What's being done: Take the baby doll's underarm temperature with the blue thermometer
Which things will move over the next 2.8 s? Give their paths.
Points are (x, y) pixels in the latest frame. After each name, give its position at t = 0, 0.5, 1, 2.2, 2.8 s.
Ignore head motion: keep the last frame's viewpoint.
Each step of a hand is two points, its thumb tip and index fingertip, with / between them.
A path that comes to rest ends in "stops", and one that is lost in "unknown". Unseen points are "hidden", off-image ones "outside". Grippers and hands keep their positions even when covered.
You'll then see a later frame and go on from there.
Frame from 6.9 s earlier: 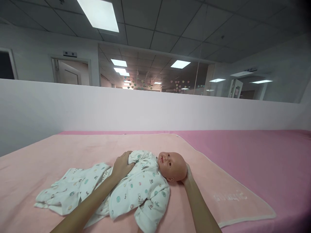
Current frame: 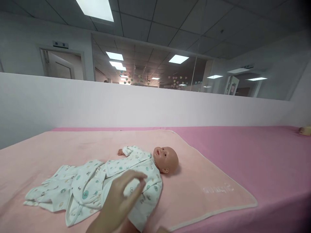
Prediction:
left hand: (150, 176)/(152, 172) (146, 161)/(147, 160) (144, 161)/(145, 162) (141, 152)/(143, 153) (136, 150)/(138, 147)
right hand: (149, 213)/(148, 207) (152, 162)/(148, 161) (148, 163)/(146, 167) (151, 152)/(147, 149) (159, 144)/(158, 142)

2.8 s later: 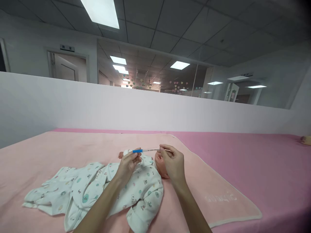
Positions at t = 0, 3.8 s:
blue thermometer: (150, 150) (178, 197)
left hand: (138, 153)/(140, 151) (150, 166)/(151, 166)

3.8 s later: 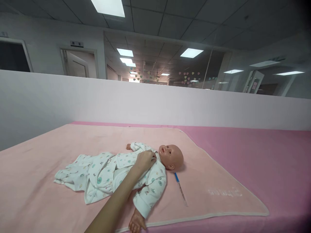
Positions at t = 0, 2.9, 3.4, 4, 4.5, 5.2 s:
left hand: (154, 159)/(155, 159) (151, 160)/(157, 159) (153, 159)/(157, 160) (142, 164)/(143, 161) (143, 162)/(145, 162) (143, 163)/(146, 163)

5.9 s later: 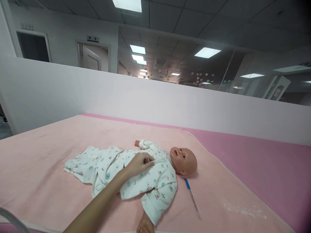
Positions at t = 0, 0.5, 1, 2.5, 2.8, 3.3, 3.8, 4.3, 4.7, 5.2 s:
left hand: (155, 162)/(156, 164) (153, 162)/(155, 165) (154, 161)/(155, 159) (151, 165)/(155, 158) (151, 166)/(154, 162) (151, 163)/(153, 164) (151, 163)/(154, 165) (143, 170)/(144, 166) (139, 170)/(141, 169) (138, 168)/(132, 170)
right hand: (181, 168)/(192, 169) (172, 159)/(184, 167) (160, 178)/(153, 175) (158, 172)/(153, 162) (157, 173)/(152, 161) (159, 174)/(152, 167) stops

